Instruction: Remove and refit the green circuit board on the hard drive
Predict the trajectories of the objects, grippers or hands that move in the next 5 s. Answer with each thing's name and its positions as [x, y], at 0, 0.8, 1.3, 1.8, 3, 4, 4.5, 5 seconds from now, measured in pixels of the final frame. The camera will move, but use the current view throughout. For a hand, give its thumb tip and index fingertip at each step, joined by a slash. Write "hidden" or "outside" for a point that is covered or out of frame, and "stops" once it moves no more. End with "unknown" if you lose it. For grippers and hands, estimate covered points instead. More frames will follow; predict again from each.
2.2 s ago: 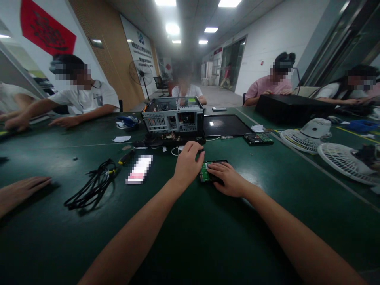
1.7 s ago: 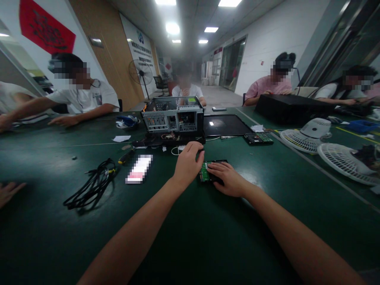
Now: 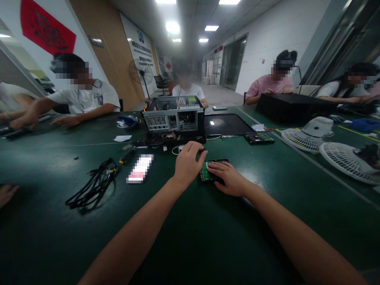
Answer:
left hand: [204, 152]/[204, 149] [207, 152]/[204, 150] [204, 152]/[206, 149] [205, 154]/[204, 148] [205, 155]/[207, 147] [203, 151]/[204, 145] [200, 149]/[202, 146] [201, 162]/[204, 157]
right hand: [217, 182]/[206, 170] [217, 183]/[206, 170] [217, 183]/[206, 170] [217, 182]/[206, 170] [211, 183]/[207, 172] [250, 158]/[250, 157] [257, 159]/[253, 154] [257, 159]/[254, 155]

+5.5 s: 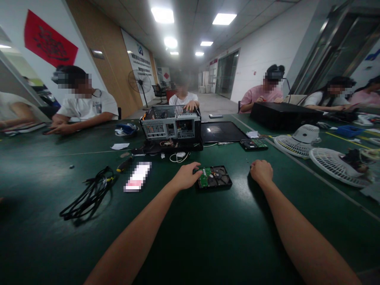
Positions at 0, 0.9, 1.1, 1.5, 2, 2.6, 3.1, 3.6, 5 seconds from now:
black hard drive with green circuit board: [214, 177] [214, 179] [217, 183] [219, 186] [219, 186] [219, 186] [219, 186] [219, 186] [216, 178]
small black screwdriver: [197, 170] [199, 175] [199, 176] [201, 180] [201, 181] [201, 180] [201, 181] [201, 181] [199, 173]
left hand: [202, 171]/[202, 164] [206, 182]/[203, 169] [206, 187]/[206, 173] [204, 193]/[208, 179] [204, 191]/[208, 180] [204, 191]/[208, 179] [204, 191]/[208, 179] [205, 191]/[208, 179] [205, 180]/[205, 170]
right hand: [253, 165]/[254, 165] [240, 164]/[241, 165] [223, 170]/[222, 170] [211, 180]/[208, 181] [212, 181]/[208, 183] [212, 182]/[209, 183] [211, 182]/[209, 184] [210, 181]/[208, 182] [214, 176]/[220, 164]

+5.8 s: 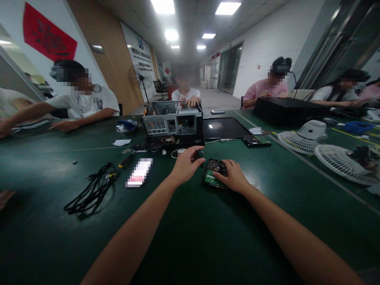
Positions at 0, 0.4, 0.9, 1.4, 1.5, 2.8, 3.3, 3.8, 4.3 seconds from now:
left hand: [203, 160]/[204, 148] [203, 159]/[203, 148] [203, 159]/[204, 147] [204, 159]/[204, 147] [204, 159]/[205, 148] [207, 159]/[211, 150] [205, 157]/[211, 152] stops

